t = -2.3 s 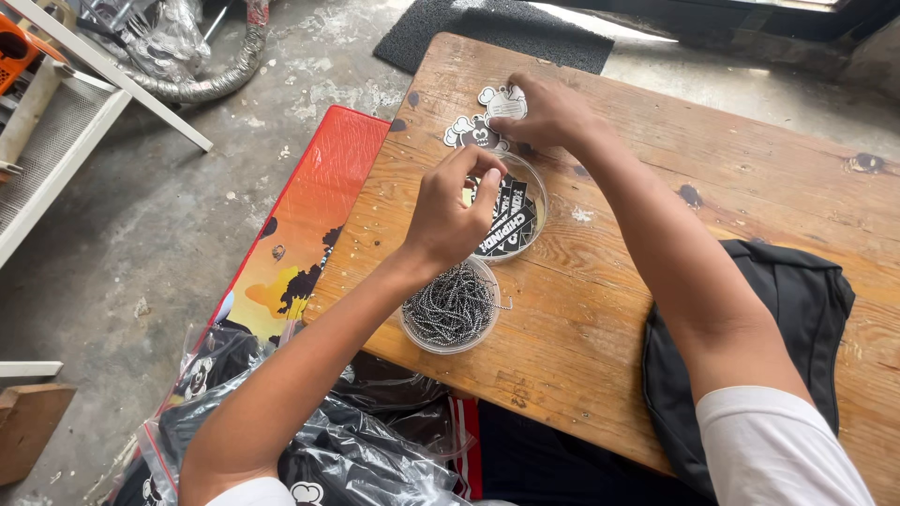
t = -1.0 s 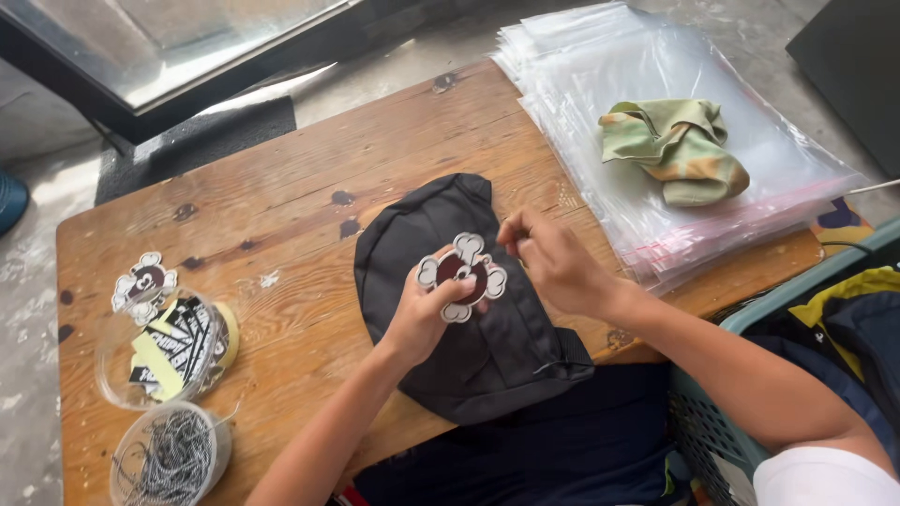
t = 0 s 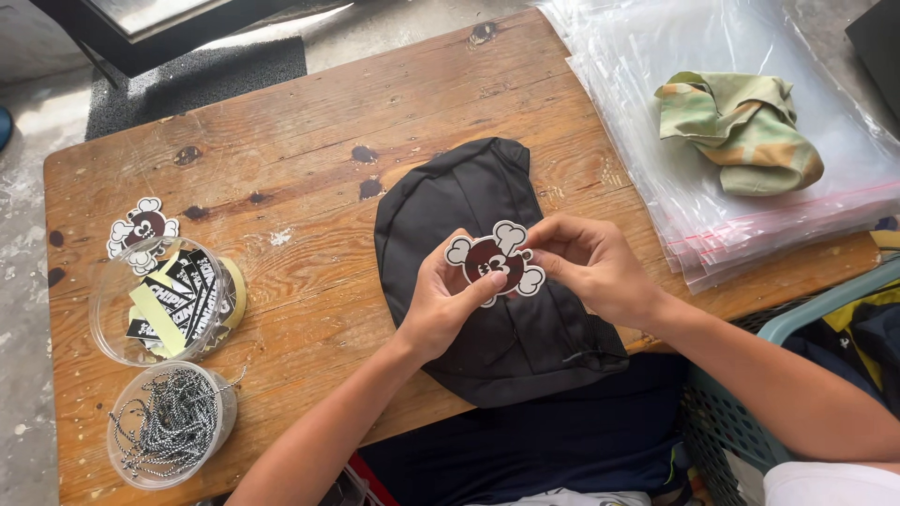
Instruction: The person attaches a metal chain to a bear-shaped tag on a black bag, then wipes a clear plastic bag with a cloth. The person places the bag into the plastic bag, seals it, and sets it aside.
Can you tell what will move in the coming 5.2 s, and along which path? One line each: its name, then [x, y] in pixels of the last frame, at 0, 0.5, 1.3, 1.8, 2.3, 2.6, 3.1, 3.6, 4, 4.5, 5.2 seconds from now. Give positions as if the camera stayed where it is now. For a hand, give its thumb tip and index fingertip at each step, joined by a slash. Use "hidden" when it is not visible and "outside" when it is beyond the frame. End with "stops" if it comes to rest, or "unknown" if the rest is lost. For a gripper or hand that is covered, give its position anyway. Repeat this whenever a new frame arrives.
brown and white skull-and-bones tag: [494, 263] [492, 261] [493, 258] [491, 257] [491, 264] [494, 275] [521, 301] [512, 302] [537, 316] [536, 310] [540, 321]
short metal ball chain: [529, 253] [530, 251] [527, 251] [526, 250] [524, 252] [537, 270] [554, 286] [559, 291] [557, 311] [566, 307] [581, 312]
left hand: [512, 273]/[489, 277] [513, 267]/[493, 267] [514, 266]/[493, 268] [514, 267]/[491, 266] [500, 271]/[480, 246] [501, 286]/[490, 243] [529, 304]/[518, 270] [513, 290]/[506, 273] [523, 318]/[546, 277] [567, 315]/[570, 275] [579, 313]/[574, 314]
right hand: [527, 256]/[519, 249] [531, 249]/[520, 252] [533, 251]/[525, 255] [535, 250]/[516, 242] [530, 253]/[525, 246] [550, 266]/[546, 268] [564, 282]/[562, 281] [574, 282]/[571, 280] [565, 309]/[564, 312] [573, 305]/[573, 303] [588, 318]/[595, 298]

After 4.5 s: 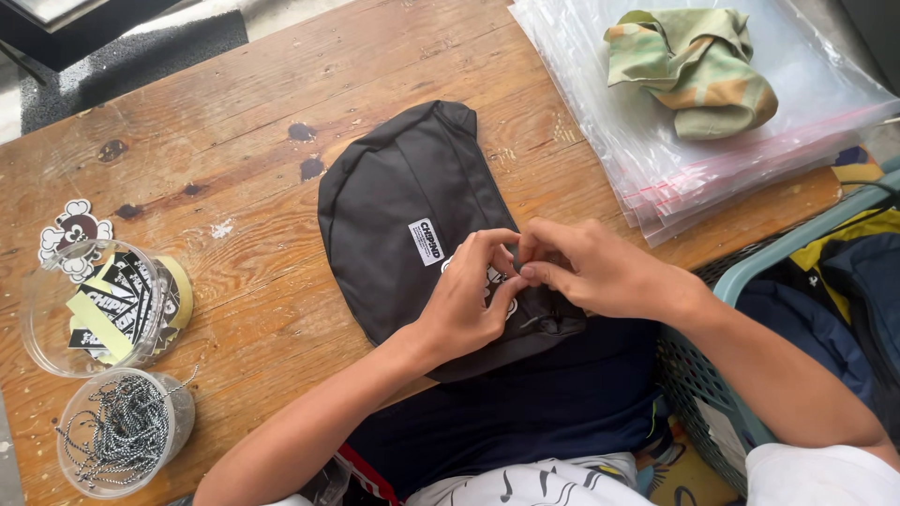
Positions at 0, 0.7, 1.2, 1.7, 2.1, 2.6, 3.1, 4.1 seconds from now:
brown and white skull-and-bones tag: [488, 278] [492, 289] [509, 298] [499, 295] [495, 295] [504, 296] [504, 297] [500, 283]
short metal ball chain: [517, 273] [532, 276] [554, 287] [557, 284] [555, 285] [544, 285] [550, 294] [537, 287]
left hand: [521, 280]/[519, 238] [531, 278]/[525, 279] [543, 289]/[545, 291] [537, 288]/[548, 291] [534, 292]/[551, 291] [551, 293]/[547, 291] [550, 293]/[546, 292] [527, 272]/[524, 245]
right hand: [524, 270]/[524, 268] [539, 282]/[545, 260] [562, 283]/[566, 282] [568, 269]/[571, 272] [562, 269]/[567, 270] [544, 275]/[549, 273] [561, 301]/[566, 303] [555, 308]/[571, 318]

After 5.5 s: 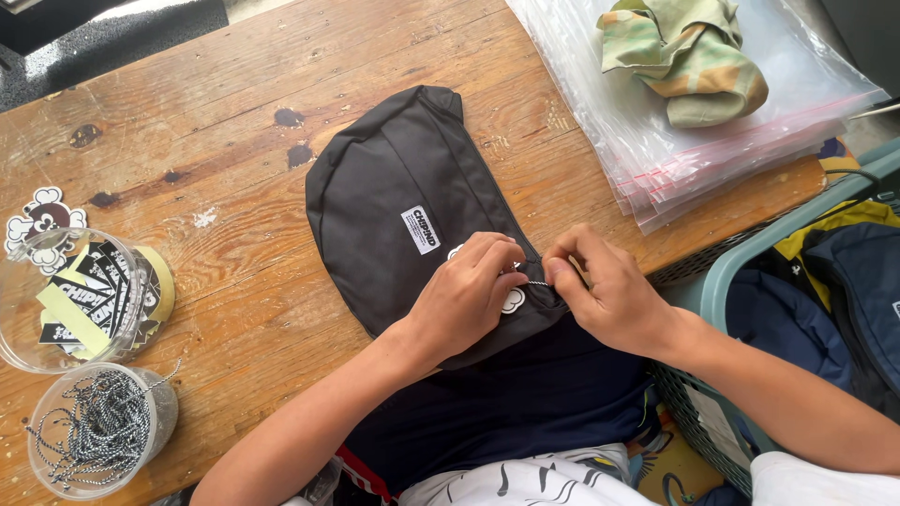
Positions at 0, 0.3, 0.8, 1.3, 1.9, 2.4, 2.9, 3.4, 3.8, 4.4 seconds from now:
left hand: [523, 269]/[523, 260] [527, 274]/[517, 277] [523, 272]/[529, 274] [523, 273]/[515, 263] [522, 280]/[514, 264] [521, 281]/[518, 266] [522, 282]/[516, 272] [529, 278]/[541, 265] [528, 278]/[525, 279] [528, 276]/[522, 285]
right hand: [551, 262]/[550, 265] [538, 269]/[540, 265] [544, 268]/[536, 259] [537, 265]/[526, 270] [533, 286]/[529, 276] [531, 273]/[531, 278] [537, 268]/[533, 272] [545, 266]/[542, 271] [547, 266]/[548, 277] [547, 265]/[557, 271]

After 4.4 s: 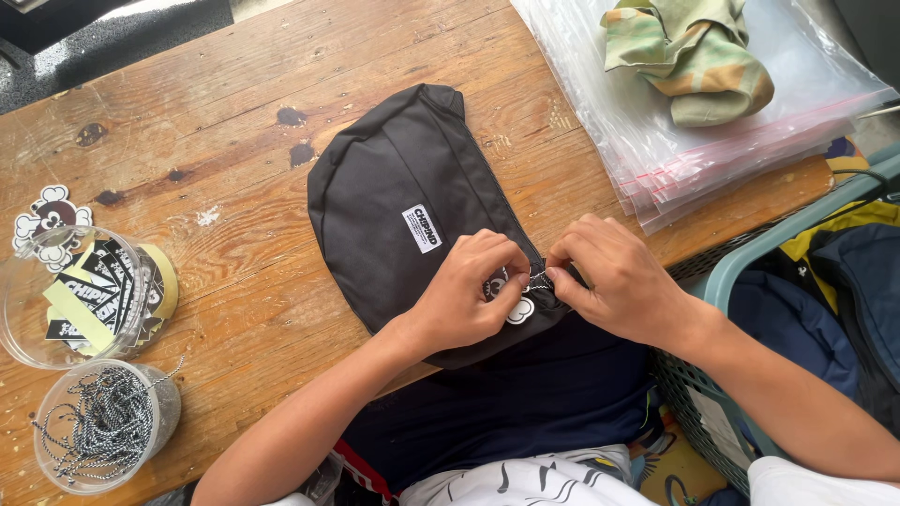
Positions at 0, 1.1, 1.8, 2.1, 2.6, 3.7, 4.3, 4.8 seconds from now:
right hand: [548, 265]/[557, 272] [537, 278]/[540, 290] [538, 273]/[534, 272] [532, 273]/[533, 279] [538, 270]/[539, 286] [544, 269]/[543, 279] [542, 264]/[550, 268] [543, 265]/[547, 278]

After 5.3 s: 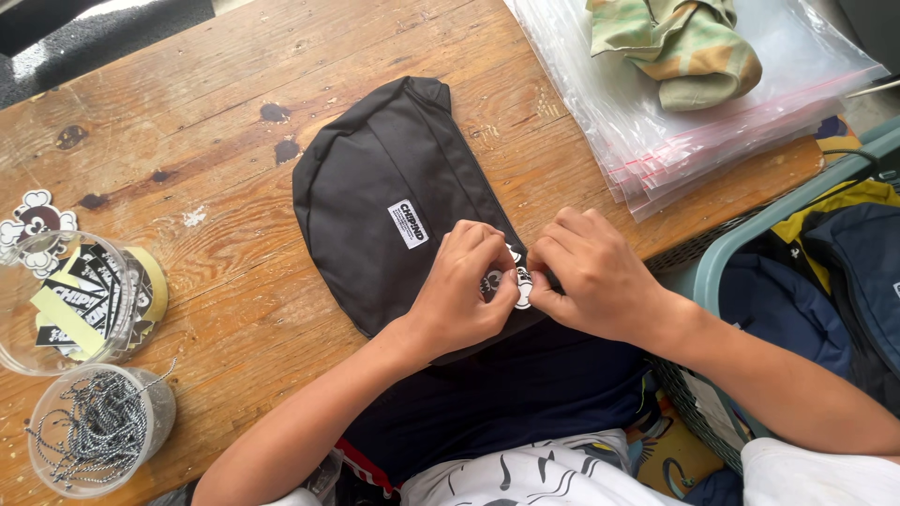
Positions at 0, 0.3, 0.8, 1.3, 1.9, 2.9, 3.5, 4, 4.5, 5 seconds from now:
brown and white skull-and-bones tag: [502, 281] [503, 287] [458, 293] [527, 250] [783, 333] [709, 347] [709, 347] hidden hidden hidden
black fabric bag with white label: [408, 219] [408, 219] [404, 213] [658, 240] [857, 388] [782, 363] [782, 363] [782, 363] hidden hidden
green and orange cloth: [675, 45] [675, 45] [675, 45] [675, 45] [675, 45] [675, 45] [681, 7] [518, 129] [318, 204] [353, 216]
clear plastic bag: hidden hidden hidden hidden hidden hidden [699, 62] [472, 151] [392, 178] [378, 196]
left hand: [513, 274]/[508, 278] [515, 300]/[505, 290] [475, 361]/[467, 328] [440, 247]/[452, 245] [796, 312]/[785, 296] [679, 136]/[694, 127] [662, 102]/[670, 110] [409, 268]/[417, 264] [294, 201]/[276, 167] [337, 276]/[269, 166]
right hand: [537, 266]/[545, 272] [526, 229]/[531, 215] [406, 116]/[385, 73] [818, 209]/[831, 231] outside [782, 129]/[804, 106] [685, 21]/[706, 18] [541, 130]/[526, 83] [348, 245]/[330, 217] [396, 244]/[356, 231]

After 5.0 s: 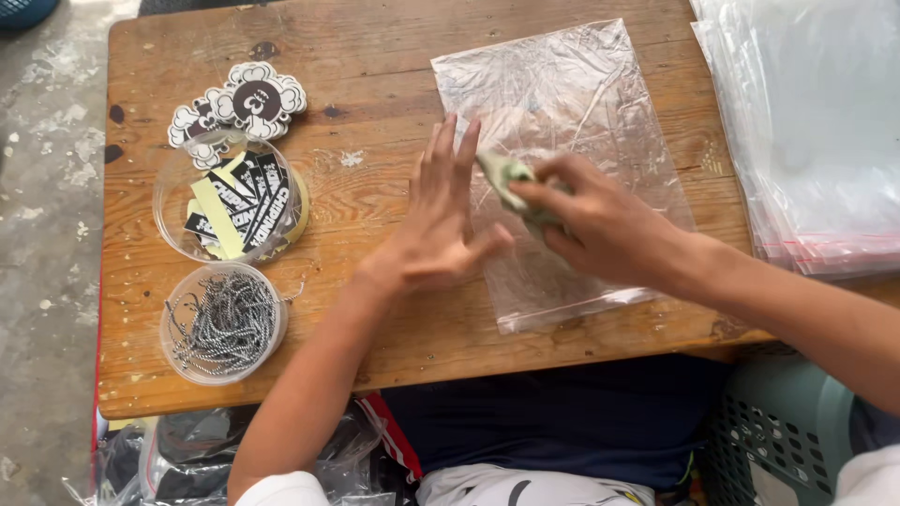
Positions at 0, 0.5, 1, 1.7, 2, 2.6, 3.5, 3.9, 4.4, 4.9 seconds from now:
green and orange cloth: [523, 190] [429, 21] [507, 76] [597, 60] [521, 241] [548, 269] [413, 139] [397, 154] [477, 99] [602, 175]
left hand: [516, 240]/[480, 119] [529, 288]/[493, 158] [526, 306]/[510, 169] [526, 306]/[498, 170] [522, 305]/[491, 168] [518, 301]/[493, 177] [519, 293]/[484, 145] [524, 293]/[501, 159] [513, 287]/[510, 183] [510, 295]/[512, 188]
right hand: [549, 229]/[520, 205] [433, 44]/[427, 18] [526, 95]/[468, 73] [605, 107]/[587, 55] [564, 281]/[528, 245] [585, 303]/[566, 274] [480, 176]/[445, 154] [443, 196]/[413, 176] [497, 147]/[468, 110] [616, 220]/[597, 188]

